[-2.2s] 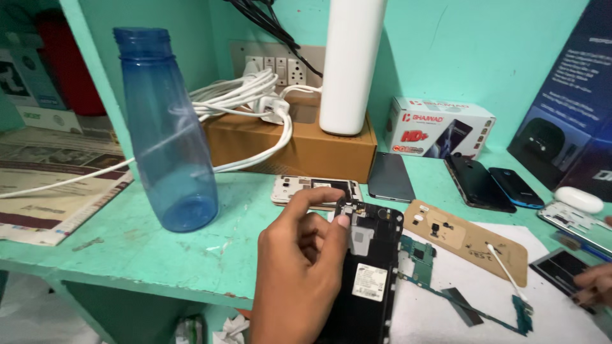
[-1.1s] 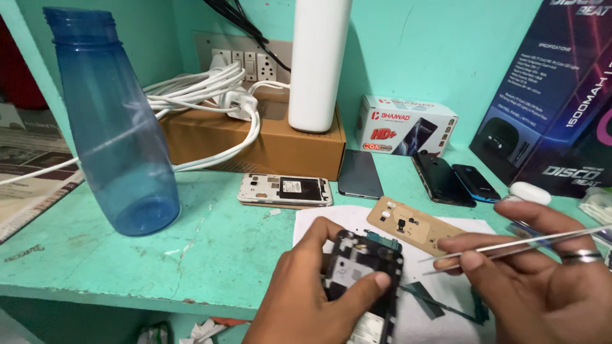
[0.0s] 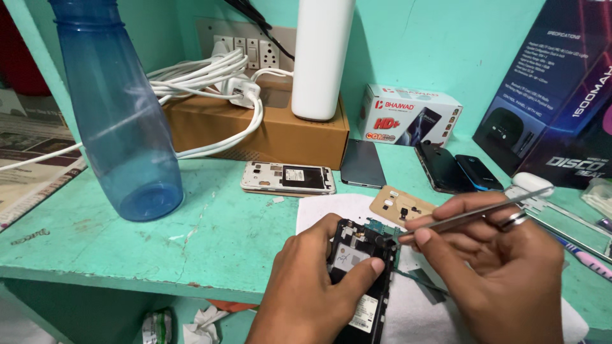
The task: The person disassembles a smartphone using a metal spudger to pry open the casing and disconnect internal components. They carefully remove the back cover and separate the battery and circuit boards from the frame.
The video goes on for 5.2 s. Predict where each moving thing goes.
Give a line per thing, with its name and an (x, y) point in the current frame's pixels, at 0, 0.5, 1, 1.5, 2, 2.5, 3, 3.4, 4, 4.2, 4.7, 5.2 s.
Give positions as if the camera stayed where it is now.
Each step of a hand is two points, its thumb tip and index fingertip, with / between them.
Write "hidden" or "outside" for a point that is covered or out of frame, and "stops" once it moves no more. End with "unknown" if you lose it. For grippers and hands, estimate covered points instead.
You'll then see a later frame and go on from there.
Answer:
black smartphone frame: (358, 284) (359, 284) (360, 284) (360, 284) (358, 284) (360, 281) (362, 284) (361, 287) (358, 288) (359, 286) (362, 280) (379, 290)
metal tweezers: (471, 214) (479, 220) (483, 224) (477, 227) (463, 228) (485, 230) (482, 244) (488, 263) (456, 241) (469, 241) (518, 251) (529, 280)
left hand: (379, 264)/(357, 246) (378, 265)/(359, 245) (377, 264)/(360, 248) (375, 263)/(356, 241) (374, 264)/(353, 237) (376, 261)/(359, 236) (374, 263)/(355, 240) (371, 267)/(354, 239) (369, 266)/(350, 235) (372, 261)/(355, 238) (378, 252)/(369, 220) (395, 272)/(386, 250)
right hand: (430, 233)/(445, 214) (443, 234)/(453, 219) (440, 233)/(454, 218) (432, 234)/(447, 222) (421, 232)/(429, 221) (436, 237)/(443, 228) (427, 241)/(440, 238) (422, 243)/(435, 248) (427, 237)/(435, 230) (437, 234)/(439, 231) (456, 250)/(495, 214) (484, 267)/(528, 233)

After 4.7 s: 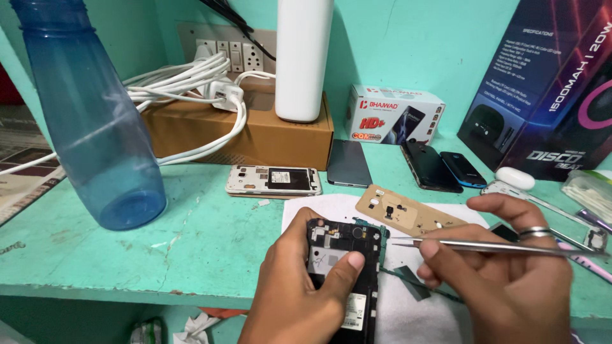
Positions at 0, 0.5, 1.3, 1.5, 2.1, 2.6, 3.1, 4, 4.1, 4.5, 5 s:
black smartphone frame: (342, 284) (359, 293) (382, 304) (375, 303) (380, 302) (375, 302) (379, 304) (399, 308) (399, 309) (396, 305) (379, 303)
metal tweezers: (497, 247) (509, 276) (497, 304) (471, 304) (474, 303) (479, 302) (526, 308) (517, 261) (514, 255) (501, 285) (560, 303)
left hand: (358, 254)/(349, 223) (375, 274)/(367, 252) (398, 288)/(392, 238) (390, 287)/(387, 237) (382, 270)/(385, 254) (381, 258)/(380, 243) (380, 271)/(393, 247) (438, 337)/(429, 314) (444, 339)/(432, 316) (438, 327)/(429, 308) (395, 297)/(409, 212)
right hand: (438, 250)/(474, 212) (465, 265)/(506, 229) (459, 271)/(492, 269) (435, 268)/(447, 271) (442, 286)/(464, 300) (430, 282)/(451, 294) (483, 302)/(493, 259) (466, 310)/(477, 283) (453, 302)/(458, 270) (469, 306)/(471, 286) (534, 286)/(529, 280)

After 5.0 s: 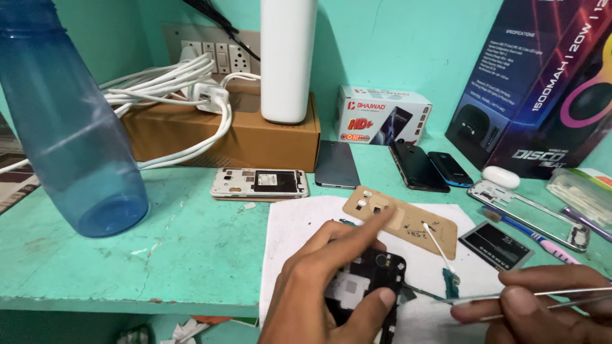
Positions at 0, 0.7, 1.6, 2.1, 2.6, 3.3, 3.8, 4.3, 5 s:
black smartphone frame: (361, 306) (371, 296) (376, 303) (378, 304) (380, 302) (380, 300) (383, 301) (380, 303) (397, 317)
metal tweezers: (545, 301) (498, 314) (491, 285) (485, 264) (505, 273) (490, 272) (494, 276) (495, 264) (530, 278)
left hand: (378, 300)/(391, 213) (379, 262)/(362, 250) (388, 266)/(358, 267) (388, 268)/(354, 270) (388, 268)/(356, 266) (380, 265)/(348, 265) (381, 266)/(348, 264) (382, 270)/(358, 254) (418, 295)/(407, 263)
right hand: (519, 284)/(516, 279) (476, 264)/(460, 270) (449, 258)/(451, 261) (434, 257)/(439, 260) (457, 260)/(457, 262) (452, 252)/(435, 246) (441, 253)/(430, 251) (457, 254)/(448, 234) (479, 263)/(471, 272)

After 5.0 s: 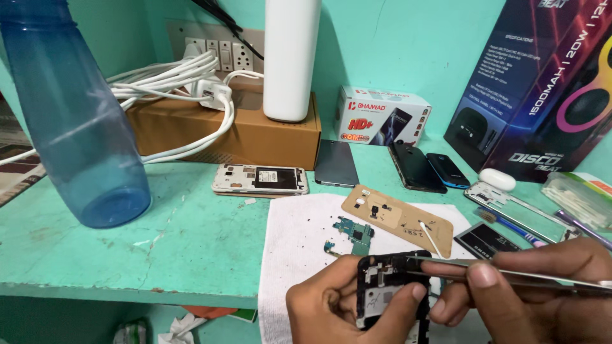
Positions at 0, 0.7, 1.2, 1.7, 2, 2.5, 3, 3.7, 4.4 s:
black smartphone frame: (392, 311) (388, 309) (379, 299) (378, 315) (380, 318) (386, 318) (386, 313) (385, 311) (381, 311)
metal tweezers: (521, 276) (507, 292) (504, 260) (473, 218) (461, 223) (441, 222) (435, 225) (490, 211) (506, 223)
left hand: (413, 289)/(403, 259) (410, 283)/(391, 285) (393, 283)/(381, 279) (399, 298)/(382, 279) (401, 301)/(387, 280) (405, 306)/(395, 274) (400, 301)/(397, 262) (380, 273)/(366, 257) (378, 267)/(368, 255)
right hand: (472, 261)/(465, 270) (483, 277)/(476, 287) (441, 244)/(440, 244) (432, 244)/(446, 237) (426, 250)/(445, 248) (413, 241)/(435, 238) (416, 236)/(416, 227) (490, 242)/(485, 226) (537, 249)/(532, 243)

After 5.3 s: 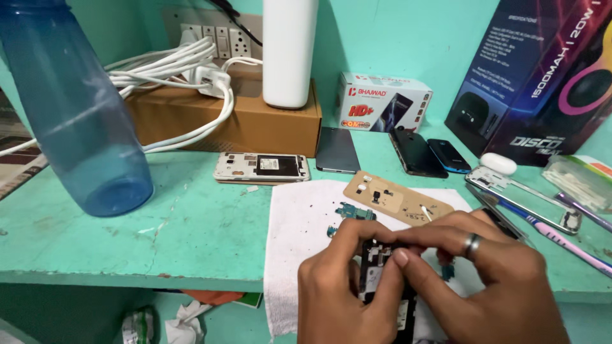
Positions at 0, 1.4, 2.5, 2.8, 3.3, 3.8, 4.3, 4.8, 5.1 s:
black smartphone frame: (384, 294) (385, 297) (383, 300) (385, 302) (383, 303) (382, 302) (391, 302) (302, 276) (287, 281)
small black phone component: hidden hidden hidden hidden hidden hidden hidden (445, 239) (407, 242)
left hand: (399, 254)/(385, 239) (395, 273)/(391, 254) (401, 269)/(393, 261) (406, 268)/(397, 262) (406, 262)/(394, 264) (401, 264)/(391, 260) (410, 271)/(390, 259) (311, 218)/(287, 217) (299, 230)/(274, 217)
right hand: (403, 262)/(402, 241) (404, 274)/(418, 262) (407, 277)/(412, 257) (408, 277)/(413, 259) (406, 273)/(407, 260) (407, 274)/(411, 261) (412, 280)/(420, 263) (451, 246)/(456, 231) (424, 249)/(420, 232)

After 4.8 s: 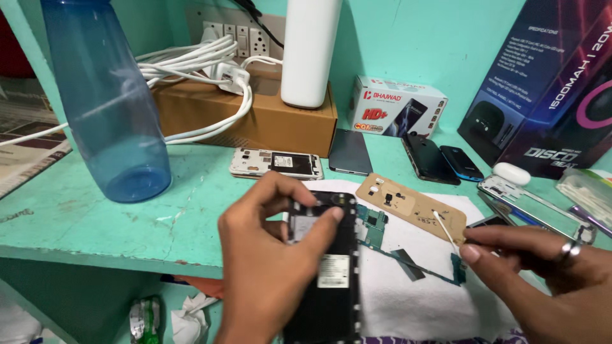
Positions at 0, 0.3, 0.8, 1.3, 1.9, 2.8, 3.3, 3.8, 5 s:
black smartphone frame: (323, 268) (308, 272) (311, 271) (312, 271) (313, 272) (315, 276) (343, 280) (426, 280) (437, 298)
metal tweezers: (499, 210) (499, 210) (499, 210) (499, 210) (499, 210) (527, 200) (560, 208) (542, 269) (453, 258)
small black phone component: (466, 241) (426, 242) (407, 232) stops
left hand: (334, 212)/(310, 209) (320, 223)/(296, 209) (323, 222)/(300, 208) (330, 215)/(304, 208) (326, 224)/(306, 208) (332, 235)/(321, 211) (355, 239)/(336, 211) (418, 269)/(402, 234) (457, 288)/(455, 280)
right hand: (469, 249)/(475, 234) (440, 250)/(437, 234) (415, 235)/(417, 232) (425, 240)/(417, 236) (510, 248)/(502, 234) (540, 230)/(543, 233) (522, 250)/(541, 240) (505, 281)/(518, 288) (481, 311)/(480, 302)

